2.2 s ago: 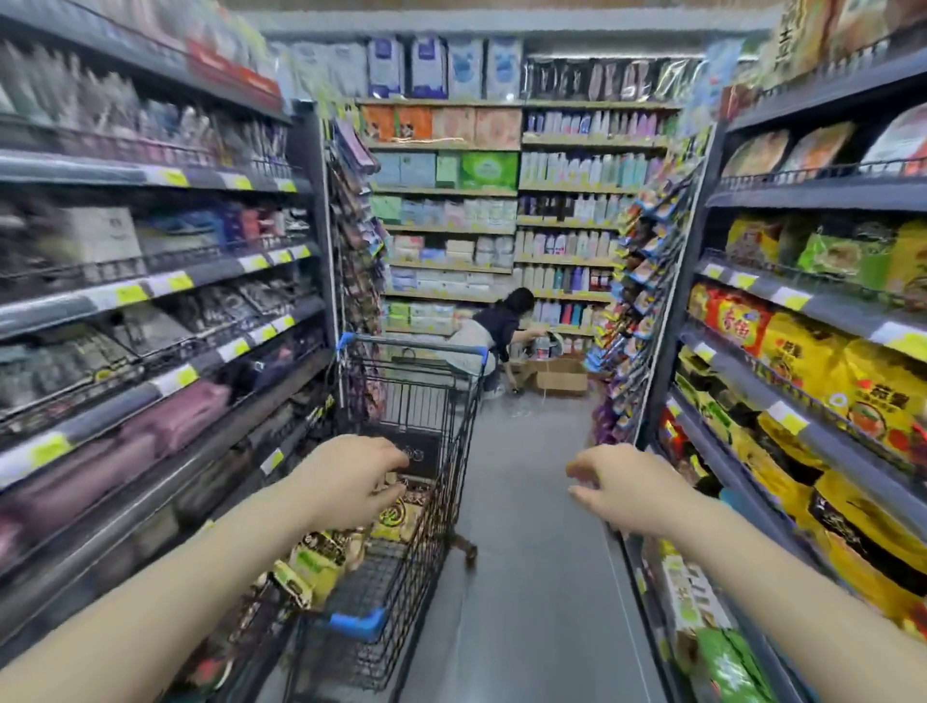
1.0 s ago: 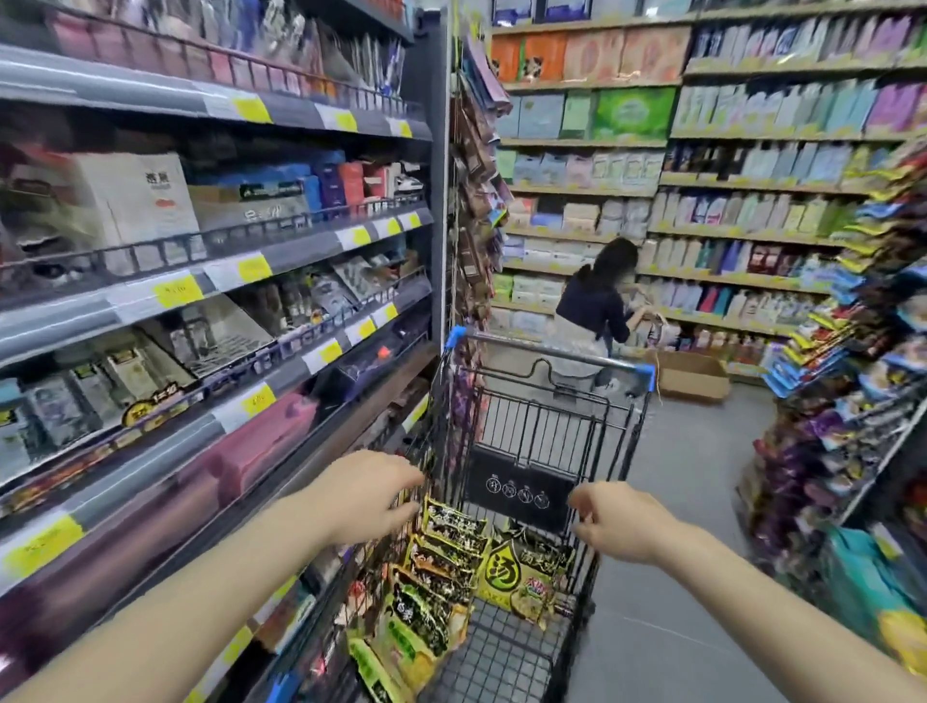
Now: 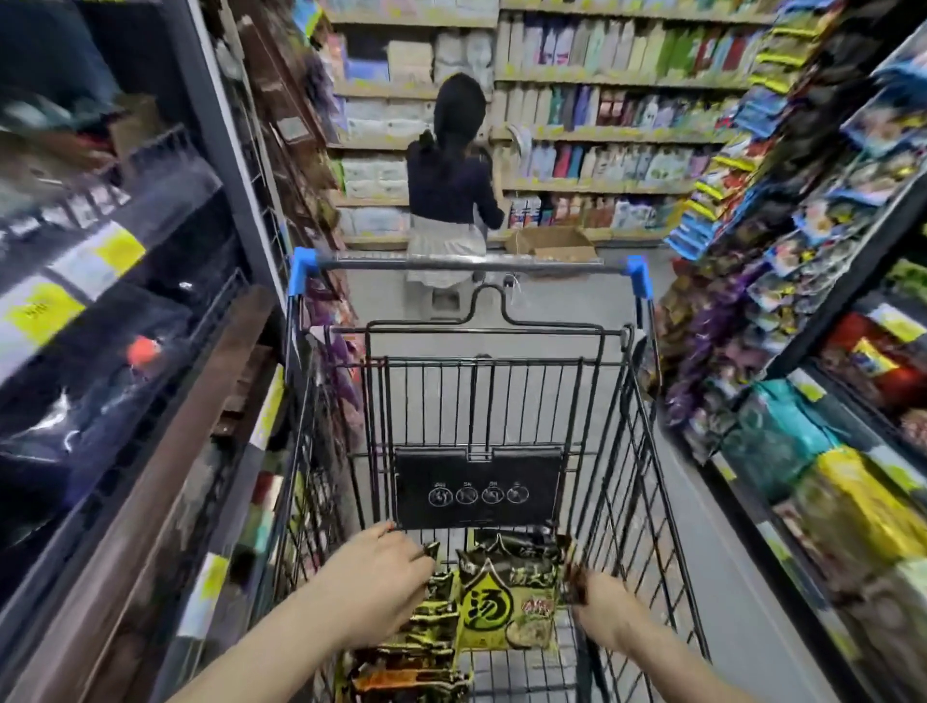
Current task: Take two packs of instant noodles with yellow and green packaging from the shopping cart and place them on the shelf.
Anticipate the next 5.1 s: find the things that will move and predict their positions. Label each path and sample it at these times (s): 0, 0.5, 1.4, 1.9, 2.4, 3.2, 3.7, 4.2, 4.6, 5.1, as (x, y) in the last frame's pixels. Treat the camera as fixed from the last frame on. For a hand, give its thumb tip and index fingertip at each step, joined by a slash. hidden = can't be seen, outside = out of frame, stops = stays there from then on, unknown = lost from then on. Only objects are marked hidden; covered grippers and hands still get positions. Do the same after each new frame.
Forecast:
black and gold noodle pack with yellow drop logo: (511, 597) (513, 597) (558, 547) (661, 508) (694, 524) (763, 490) outside hidden hidden hidden
black and gold noodle pack with green drop logo: (516, 544) (516, 544) (516, 544) (529, 563) (532, 574) (606, 517) hidden hidden hidden hidden
left hand: (434, 581)/(439, 561) (435, 593)/(438, 590) (469, 553)/(473, 529) (504, 580)/(465, 545) (502, 573)/(481, 561) (500, 490)/(495, 499) (410, 527)/(413, 501) unknown
right hand: (570, 597)/(565, 598) (529, 608)/(561, 566) (572, 525)/(580, 521) (694, 484)/(699, 482) (737, 508)/(738, 499) (833, 451)/(832, 441) outside unknown

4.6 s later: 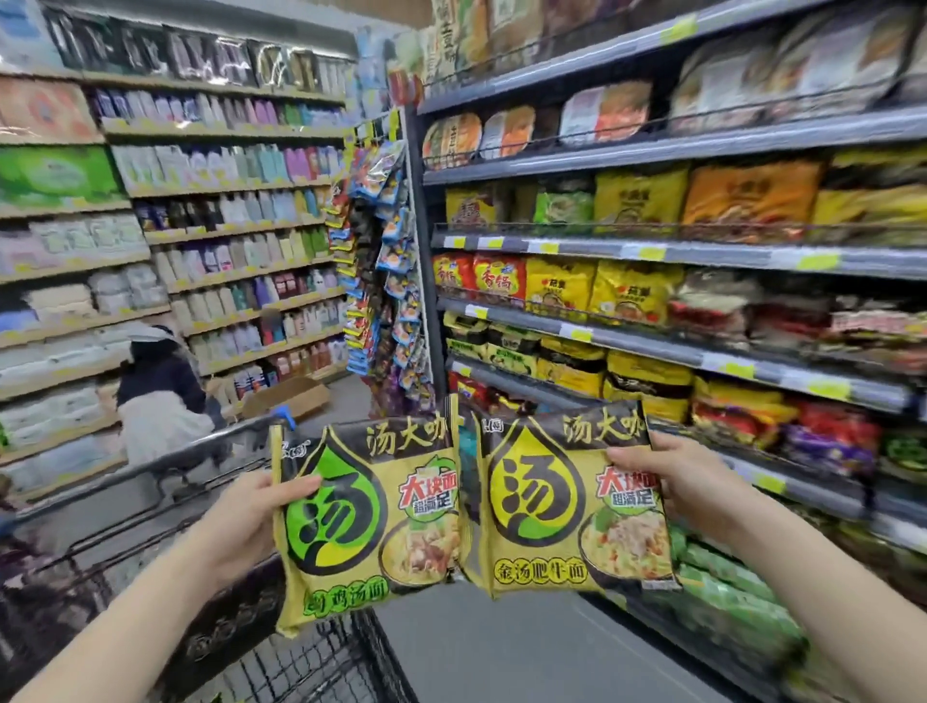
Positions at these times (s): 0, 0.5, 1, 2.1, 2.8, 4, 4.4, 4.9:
black and gold noodle pack with yellow drop logo: (568, 497) outside outside outside outside outside outside outside
black and gold noodle pack with green drop logo: (372, 512) (789, 527) outside outside (853, 505) (830, 511) (848, 509) (894, 493)
left hand: (321, 486)/(337, 485) (747, 477)/(743, 483) outside (925, 432)/(890, 440) (852, 507)/(824, 483) (827, 515)/(804, 492) (843, 512)/(822, 487) (869, 477)/(869, 473)
right hand: (596, 454)/(603, 458) outside outside outside outside outside outside outside

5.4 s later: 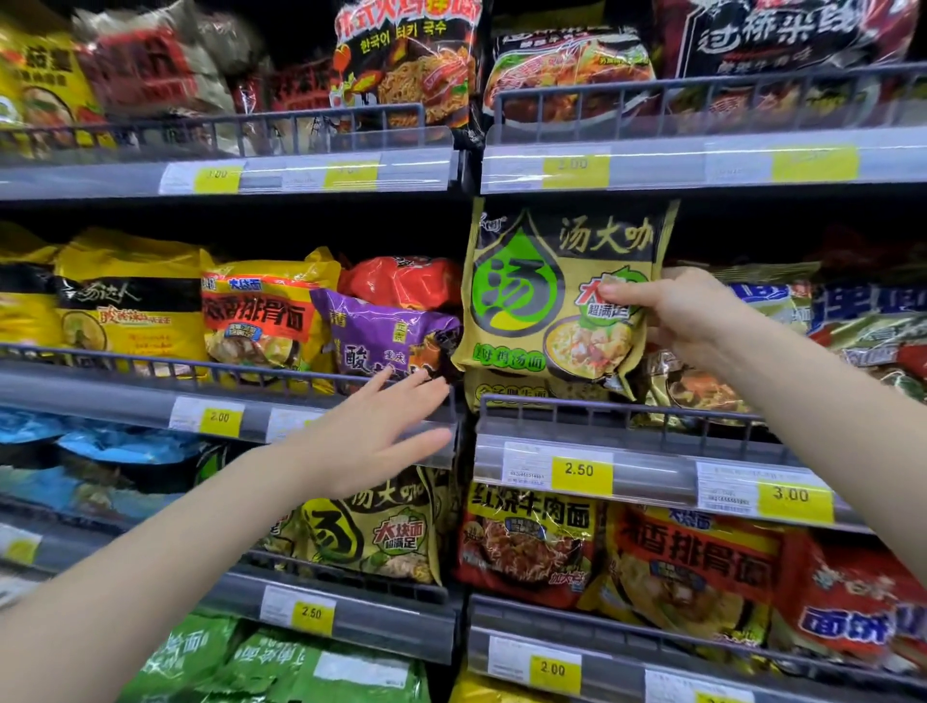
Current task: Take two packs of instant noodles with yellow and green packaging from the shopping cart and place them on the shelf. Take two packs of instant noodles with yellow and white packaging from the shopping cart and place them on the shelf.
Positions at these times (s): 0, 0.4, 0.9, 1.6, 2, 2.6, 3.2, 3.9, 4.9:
black and gold noodle pack with green drop logo: (562, 300) (550, 332) (549, 343) (532, 343) (532, 343) hidden hidden hidden hidden
left hand: (450, 431)/(456, 378) (445, 438)/(456, 379) (449, 442)/(459, 378) (368, 466)/(375, 400) (102, 371)/(110, 401) unknown
right hand: (593, 293)/(611, 286) (577, 333)/(599, 322) (576, 339)/(614, 347) (391, 418)/(378, 390) (268, 376)/(247, 357) outside unknown

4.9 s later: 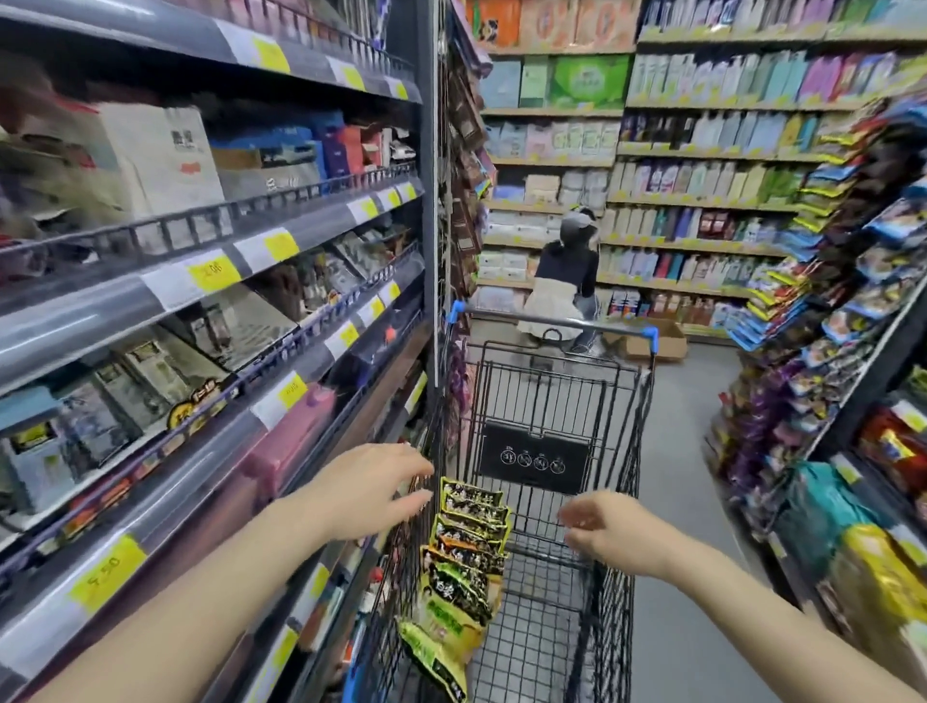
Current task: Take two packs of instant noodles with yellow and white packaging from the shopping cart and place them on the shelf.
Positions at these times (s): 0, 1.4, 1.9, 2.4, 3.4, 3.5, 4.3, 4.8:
yellow Baixiang chicken noodle pack with green label: (433, 661) (434, 671) (452, 620) (520, 555) (550, 529) (553, 528) (594, 491) (706, 409)
yellow Baixiang chicken noodle pack with green label: (452, 612) (452, 612) (452, 612) (458, 615) (459, 636) (459, 635) (472, 517) (530, 376)
left hand: (435, 483)/(441, 460) (417, 570)/(417, 576) (411, 587)/(415, 578) (450, 578)/(442, 557) (458, 605)/(438, 595) (461, 605)/(445, 588) (474, 478)/(447, 495) (518, 336)/(512, 345)
right hand: (563, 532)/(552, 509) (450, 701)/(452, 641) (465, 626)/(461, 611) (538, 550)/(534, 559) (569, 520)/(561, 522) (573, 520)/(564, 521) (630, 480)/(622, 478) (766, 384)/(747, 392)

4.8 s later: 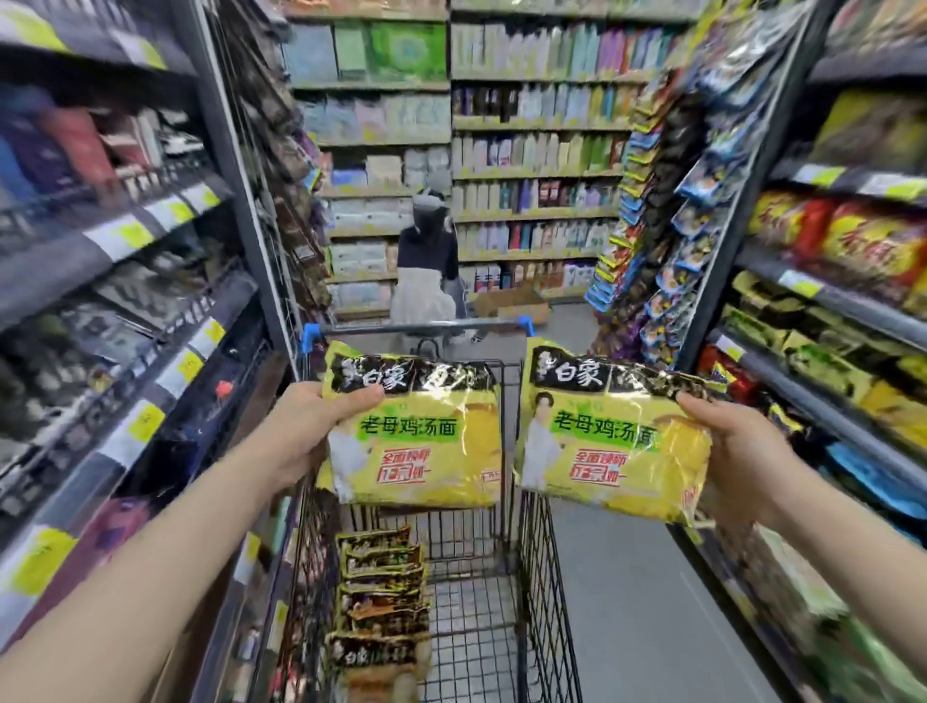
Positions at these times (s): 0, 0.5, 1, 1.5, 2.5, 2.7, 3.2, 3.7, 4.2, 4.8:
yellow Baixiang chicken noodle pack with green label: (614, 433) outside hidden hidden hidden hidden hidden hidden hidden hidden
yellow Baixiang chicken noodle pack with green label: (413, 428) (617, 383) outside hidden hidden hidden hidden hidden hidden hidden
left hand: (385, 401)/(381, 407) (593, 335)/(584, 342) outside unknown
right hand: (668, 395)/(651, 407) outside unknown

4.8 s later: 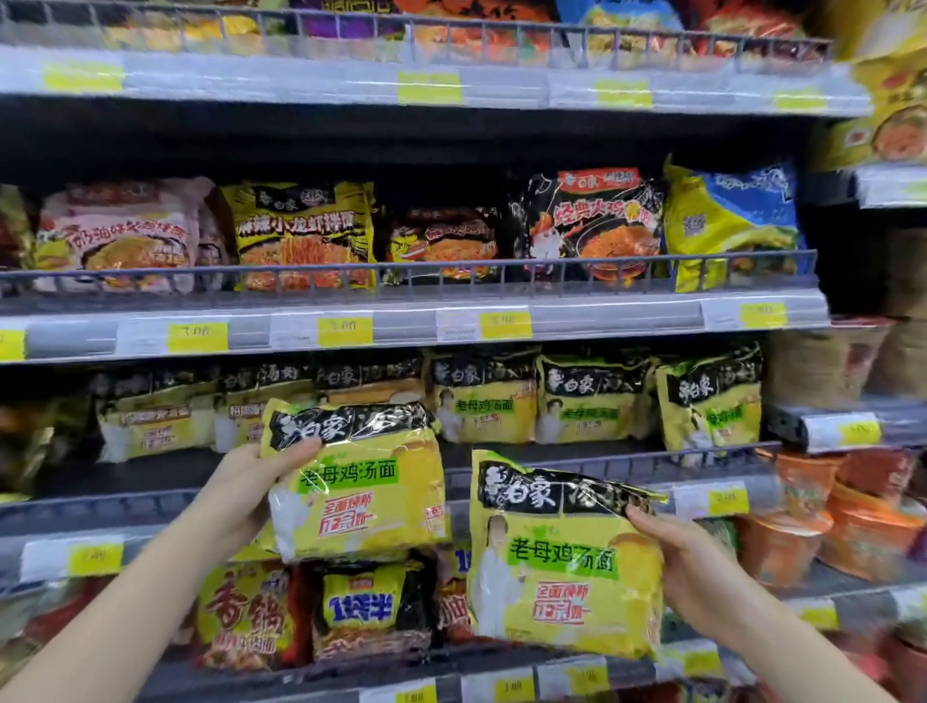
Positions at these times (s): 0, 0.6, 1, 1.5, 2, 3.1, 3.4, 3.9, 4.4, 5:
yellow Baixiang chicken noodle pack with green label: (568, 555) (502, 392) (485, 407) (481, 407) (484, 407) (430, 407) (430, 407) (430, 407) hidden hidden
yellow Baixiang chicken noodle pack with green label: (356, 478) (340, 469) (337, 465) (355, 457) (376, 453) (495, 415) (494, 421) (494, 426) (486, 432) (486, 432)
left hand: (323, 447)/(320, 463) (312, 432)/(304, 455) (308, 434)/(308, 445) (332, 425)/(333, 434) (353, 418)/(352, 425) (386, 490)/(392, 443) (386, 490)/(394, 446) (392, 494)/(389, 455) (345, 473)/(339, 437) outside
right hand: (620, 516)/(601, 536) (539, 357)/(533, 356) (514, 385)/(527, 372) (511, 380)/(518, 402) (499, 373)/(524, 397) (528, 412)/(525, 406) (529, 421)/(526, 414) (526, 402)/(555, 423) (510, 461)/(520, 447) outside

